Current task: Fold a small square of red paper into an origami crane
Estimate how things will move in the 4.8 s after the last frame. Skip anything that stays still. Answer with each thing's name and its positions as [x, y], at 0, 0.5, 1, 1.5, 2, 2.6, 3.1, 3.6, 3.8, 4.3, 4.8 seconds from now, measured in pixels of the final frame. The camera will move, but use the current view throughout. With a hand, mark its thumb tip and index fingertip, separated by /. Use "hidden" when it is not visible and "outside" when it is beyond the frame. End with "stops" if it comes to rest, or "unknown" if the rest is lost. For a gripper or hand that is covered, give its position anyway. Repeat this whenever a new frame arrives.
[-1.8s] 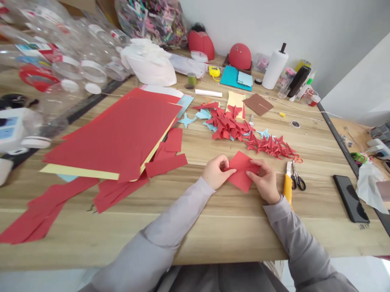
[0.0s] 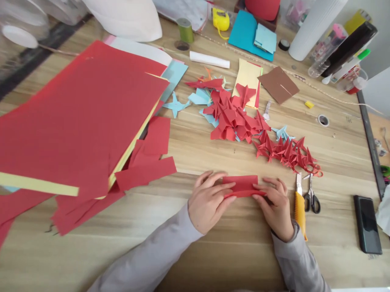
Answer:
left hand: [233, 197]/[237, 193] [229, 190]/[227, 170] [239, 211]/[246, 195] [246, 219]/[245, 194] [246, 218]/[240, 189] [246, 218]/[240, 189] [246, 218]/[242, 192] [246, 218]/[242, 192] [246, 218]/[243, 191] [245, 219]/[248, 194] [245, 220]/[248, 194]
right hand: [255, 196]/[255, 195] [255, 191]/[259, 197] [254, 189]/[257, 191] [255, 190]/[259, 191] [255, 190]/[259, 192] [257, 190]/[259, 189] [257, 189]/[263, 186] [257, 189]/[263, 188] [257, 189]/[262, 188] [256, 190]/[260, 192] [257, 190]/[255, 187]

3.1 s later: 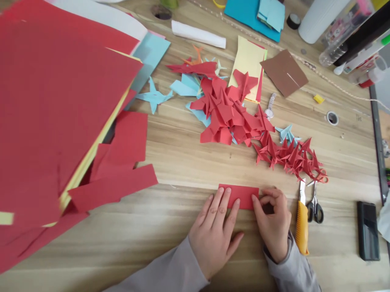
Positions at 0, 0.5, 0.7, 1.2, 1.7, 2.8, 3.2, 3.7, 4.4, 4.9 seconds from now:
right hand: [256, 197]/[264, 195] [256, 198]/[263, 196] [256, 198]/[262, 196] [255, 199]/[260, 202] [257, 200]/[254, 196] [256, 199]/[255, 195] [255, 199]/[254, 198] [255, 199]/[254, 199] [254, 204]/[252, 199] [247, 212]/[242, 209]

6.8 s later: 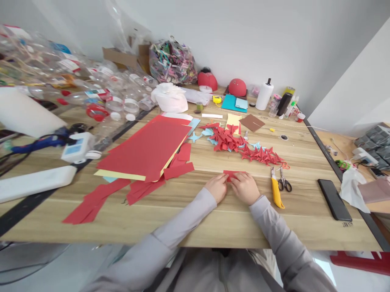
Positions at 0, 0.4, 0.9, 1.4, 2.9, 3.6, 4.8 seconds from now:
left hand: [227, 184]/[230, 180] [228, 182]/[228, 182] [233, 176]/[233, 178] [232, 176]/[235, 177] [222, 167]/[225, 168] [228, 172]/[232, 171] [236, 169]/[236, 174]
right hand: [232, 184]/[231, 182] [232, 183]/[230, 181] [237, 179]/[232, 177] [238, 178]/[233, 178] [246, 173]/[241, 173] [244, 174]/[241, 174] [240, 176]/[237, 177]

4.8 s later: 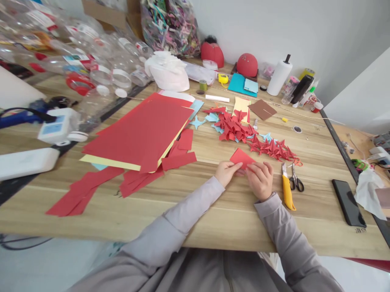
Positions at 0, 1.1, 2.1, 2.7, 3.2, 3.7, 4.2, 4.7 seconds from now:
small red paper square: [242, 160] [242, 165] [238, 169] [243, 164] [246, 164] [249, 163] [245, 156] [239, 158]
left hand: [246, 164]/[244, 169] [241, 161]/[239, 159] [228, 149]/[230, 160] [245, 167]/[242, 166] [247, 171]/[244, 169] [240, 162]/[235, 159] [233, 154]/[230, 150] [239, 159]/[237, 161]
right hand: [248, 171]/[245, 172] [250, 167]/[250, 167] [248, 170]/[250, 172] [243, 173]/[246, 169] [244, 173]/[245, 172] [246, 171]/[248, 168] [254, 166]/[256, 167] [253, 167]/[251, 171]

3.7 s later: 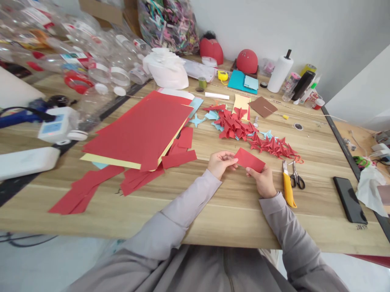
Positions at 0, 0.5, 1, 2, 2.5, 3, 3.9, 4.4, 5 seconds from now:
small red paper square: [249, 161] [245, 154] [240, 156] [249, 165] [246, 167] [246, 172] stops
left hand: [241, 160]/[236, 157] [233, 152]/[230, 148] [239, 157]/[238, 159] [246, 168]/[243, 170] [245, 166]/[243, 163] [245, 170]/[242, 170] [246, 169]/[243, 168] stops
right hand: [246, 169]/[248, 166] [255, 163]/[257, 164] [254, 164]/[252, 168] [250, 168]/[250, 168] [248, 168]/[248, 167] [247, 169]/[245, 167] [248, 170]/[248, 168] stops

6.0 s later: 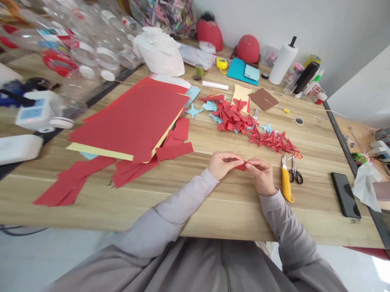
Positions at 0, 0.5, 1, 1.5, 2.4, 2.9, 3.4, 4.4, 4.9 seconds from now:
left hand: [244, 162]/[243, 162] [245, 162]/[243, 162] [245, 164]/[244, 164] [245, 164]/[236, 164] [243, 158]/[234, 167] [245, 161]/[234, 171] [243, 157]/[242, 161] [244, 157]/[242, 161] [247, 163]/[244, 169]

